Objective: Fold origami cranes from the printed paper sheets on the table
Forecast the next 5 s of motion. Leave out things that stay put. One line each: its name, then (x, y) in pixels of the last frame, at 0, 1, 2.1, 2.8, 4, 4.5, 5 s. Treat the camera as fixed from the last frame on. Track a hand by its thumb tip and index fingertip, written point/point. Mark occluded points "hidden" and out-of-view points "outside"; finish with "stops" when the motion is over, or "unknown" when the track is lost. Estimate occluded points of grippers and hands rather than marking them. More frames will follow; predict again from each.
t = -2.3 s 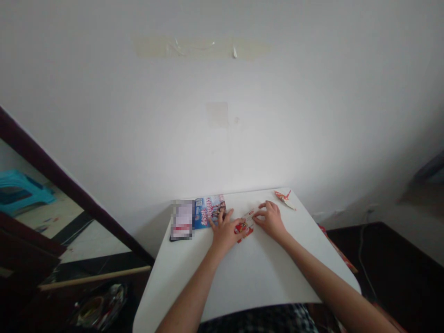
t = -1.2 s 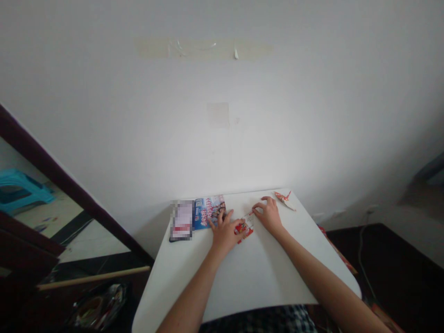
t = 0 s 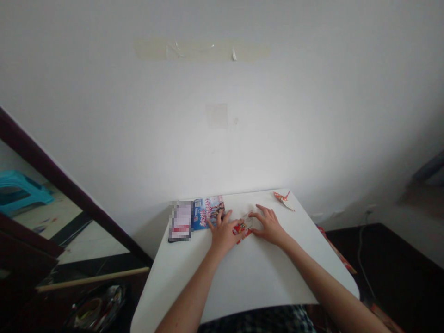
left hand: (246, 232)/(243, 222) (243, 230)/(238, 220) (235, 219)/(235, 218) (239, 228)/(239, 220) (246, 235)/(243, 219) (245, 231)/(244, 224) (242, 230)/(241, 219)
right hand: (253, 230)/(250, 217) (255, 225)/(250, 218) (257, 218)/(253, 217) (256, 222)/(253, 219) (257, 226)/(248, 221) (255, 224)/(248, 217) (252, 228)/(249, 222)

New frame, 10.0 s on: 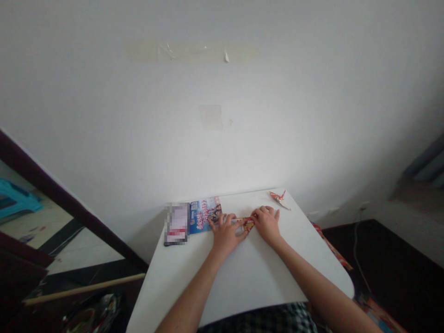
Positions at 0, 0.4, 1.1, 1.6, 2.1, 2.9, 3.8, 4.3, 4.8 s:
right hand: (253, 217)/(253, 217) (257, 216)/(257, 215) (257, 219)/(257, 221) (263, 216)/(263, 218) (262, 215)/(259, 211) (258, 215)/(256, 214) (257, 218)/(256, 219) (254, 220)/(253, 220) (254, 224)/(253, 225)

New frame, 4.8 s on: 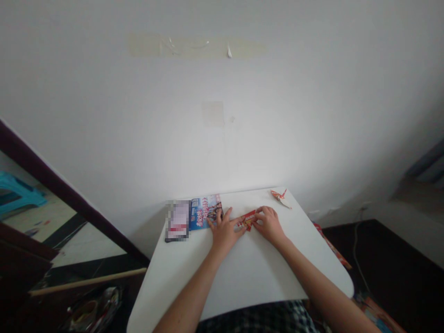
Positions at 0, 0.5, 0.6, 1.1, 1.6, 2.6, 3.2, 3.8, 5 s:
right hand: (254, 222)/(253, 222) (252, 226)/(253, 227) (251, 227)/(251, 227) (250, 229)/(250, 230) (253, 224)/(252, 223) (252, 220)/(251, 220) (255, 212)/(253, 211) (256, 211)/(254, 209) (251, 225)/(249, 216)

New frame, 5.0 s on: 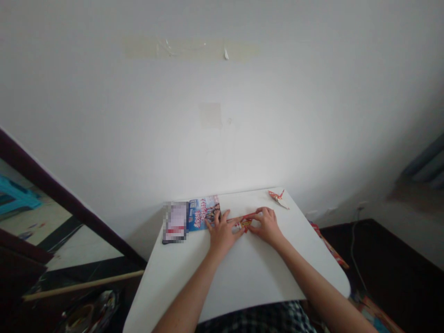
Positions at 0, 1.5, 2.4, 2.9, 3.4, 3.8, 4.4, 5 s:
red printed paper sheet: (245, 222) (245, 221) (245, 221) (243, 223) (248, 211) (244, 212) (245, 214) (244, 216)
right hand: (250, 226)/(247, 217) (256, 217)/(256, 212) (259, 210)/(257, 209) (252, 218)/(248, 215) (255, 212)/(258, 217) (249, 217)/(251, 221) (247, 221)/(246, 221) (247, 220)/(246, 217)

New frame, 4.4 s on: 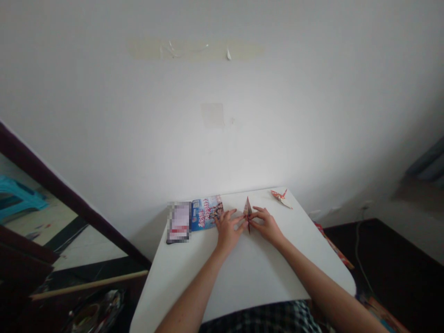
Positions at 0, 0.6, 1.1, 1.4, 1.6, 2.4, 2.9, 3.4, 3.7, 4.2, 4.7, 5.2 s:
red printed paper sheet: (248, 214) (247, 216) (247, 217) (247, 218) (247, 218) (249, 219) (247, 216) (247, 216) (247, 219) (247, 225) stops
left hand: (245, 222)/(245, 217) (245, 225)/(244, 218) (245, 224)/(245, 218) (246, 225)/(246, 222) (246, 225)/(247, 221) (246, 225)/(247, 222) (247, 227)/(245, 221) (246, 227)/(243, 220) (245, 227)/(242, 217) (242, 230)/(244, 218) (236, 227)/(242, 221) (241, 223)/(243, 221)

